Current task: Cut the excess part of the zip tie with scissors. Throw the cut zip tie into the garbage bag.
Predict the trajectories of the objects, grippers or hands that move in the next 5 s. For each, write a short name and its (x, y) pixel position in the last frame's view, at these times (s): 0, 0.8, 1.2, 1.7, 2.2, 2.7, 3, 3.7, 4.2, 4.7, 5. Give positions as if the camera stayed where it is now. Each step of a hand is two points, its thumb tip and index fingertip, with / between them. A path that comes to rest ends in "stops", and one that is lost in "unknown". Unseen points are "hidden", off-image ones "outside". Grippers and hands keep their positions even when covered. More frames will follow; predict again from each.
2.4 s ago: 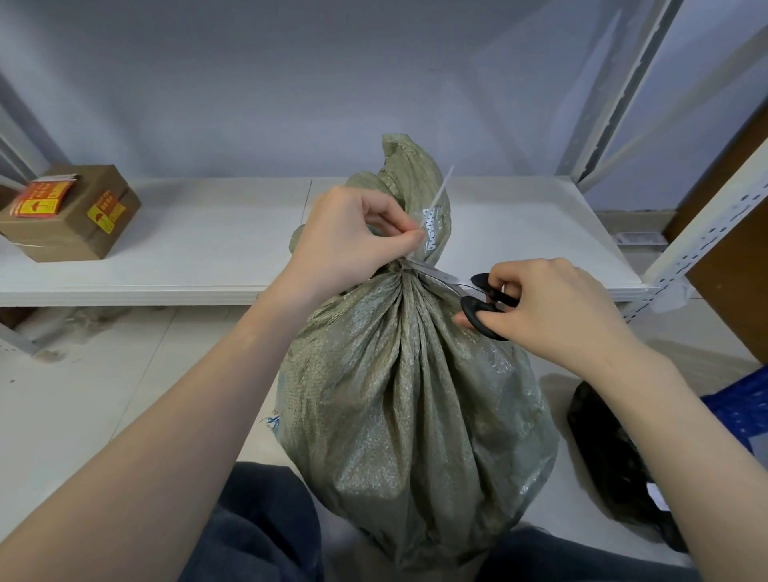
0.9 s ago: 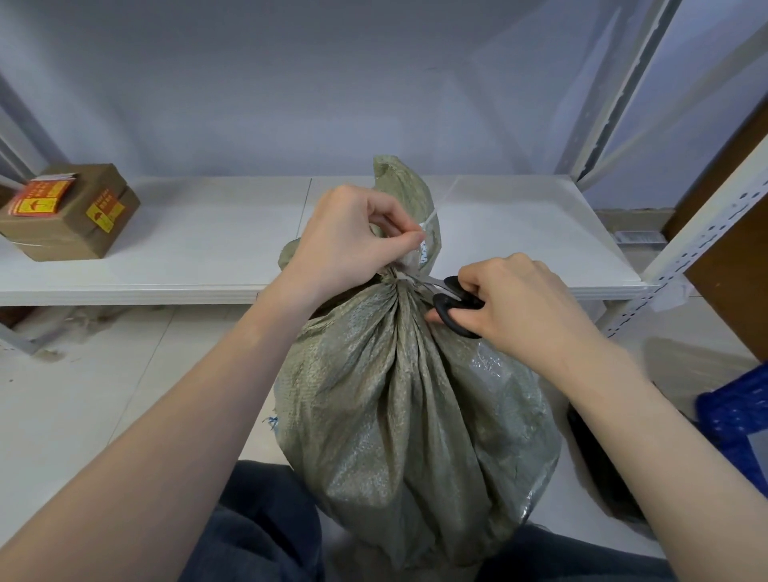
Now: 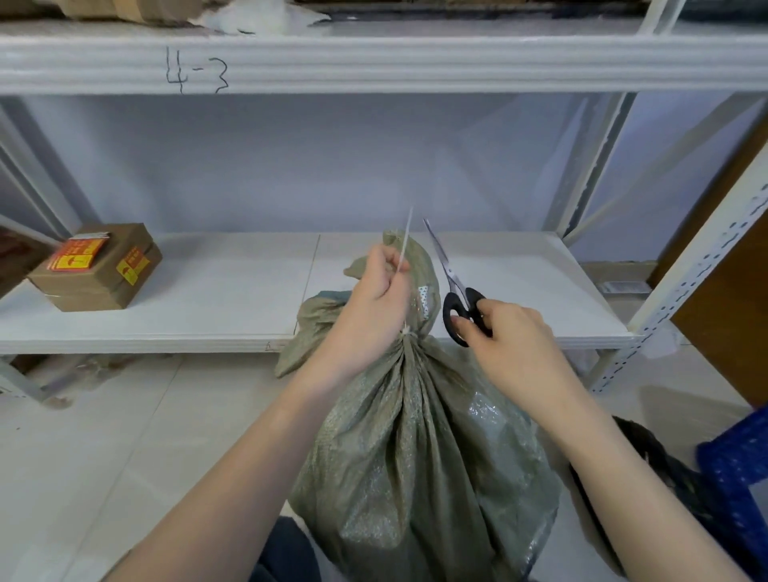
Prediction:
black-handled scissors: (456, 290) (433, 10) outside (409, 29) stops
white zip tie tail: (404, 244) hidden hidden hidden (435, 51) (582, 229) (637, 301) (691, 449) (665, 488) hidden hidden
left hand: (407, 273)/(412, 274) (418, 15)/(410, 80) outside/(369, 8) outside (399, 56)/(400, 71) (572, 228)/(558, 236) (628, 299)/(623, 252) (636, 445)/(662, 401) (616, 471)/(642, 440) (628, 441)/(657, 401) (625, 382)/(652, 322)
right hand: (451, 309)/(482, 338) (422, 59)/(441, 37) outside (408, 17)/(419, 31) (454, 52)/(458, 24) (604, 227)/(598, 236) (682, 307)/(675, 315) (723, 472)/(715, 476) (685, 503)/(676, 506) (691, 451)/(689, 431) (684, 372)/(687, 345)

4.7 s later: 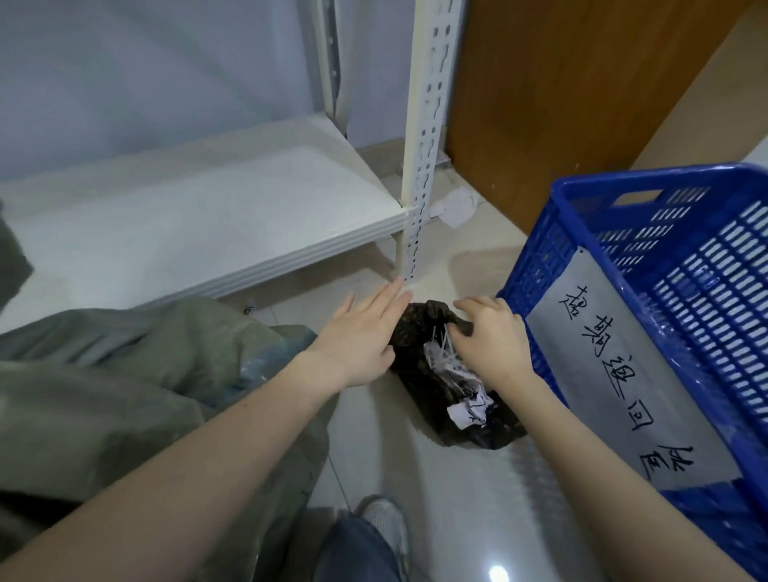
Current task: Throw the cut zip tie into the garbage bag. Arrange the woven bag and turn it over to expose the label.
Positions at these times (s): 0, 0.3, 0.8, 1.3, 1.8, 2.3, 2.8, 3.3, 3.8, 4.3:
green woven bag: (132, 408) (132, 408) (132, 408) (132, 408) (163, 459) (154, 448) (131, 408) (112, 402) (36, 348) outside
left hand: (388, 339)/(409, 282) (319, 284)/(329, 187) outside outside outside outside outside outside outside unknown
right hand: (452, 321)/(453, 299) (382, 244)/(388, 206) outside outside outside outside outside outside unknown

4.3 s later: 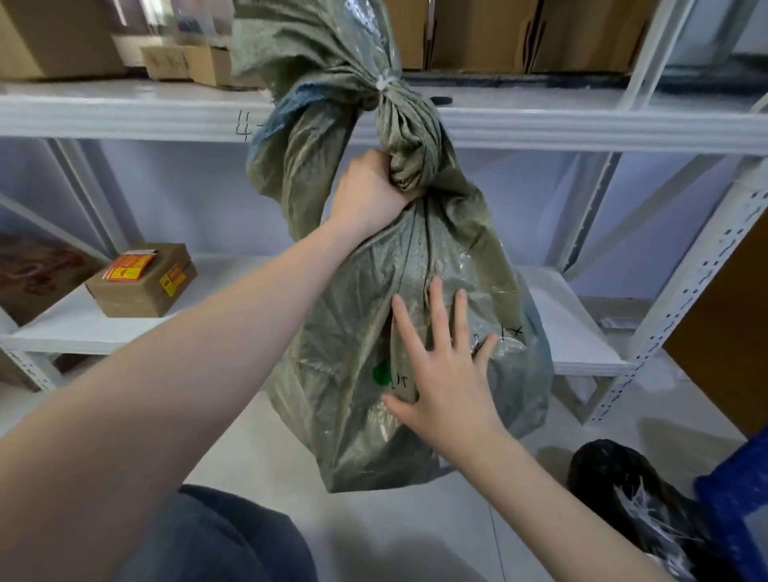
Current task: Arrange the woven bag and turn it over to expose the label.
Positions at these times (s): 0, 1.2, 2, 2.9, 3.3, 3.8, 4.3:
green woven bag: (408, 288) (414, 245) (416, 234) (412, 229) stops
left hand: (427, 179)/(403, 168) (417, 337)/(393, 255) (405, 320)/(376, 246) (411, 333)/(420, 287) (404, 311)/(399, 267) (406, 312)/(393, 265) (412, 309)/(403, 256)
right hand: (380, 389)/(396, 291) (419, 306)/(425, 244) (440, 310)/(444, 278) (439, 295)/(433, 251) (444, 308)/(440, 267) (435, 308)/(432, 270) (434, 304)/(436, 264)

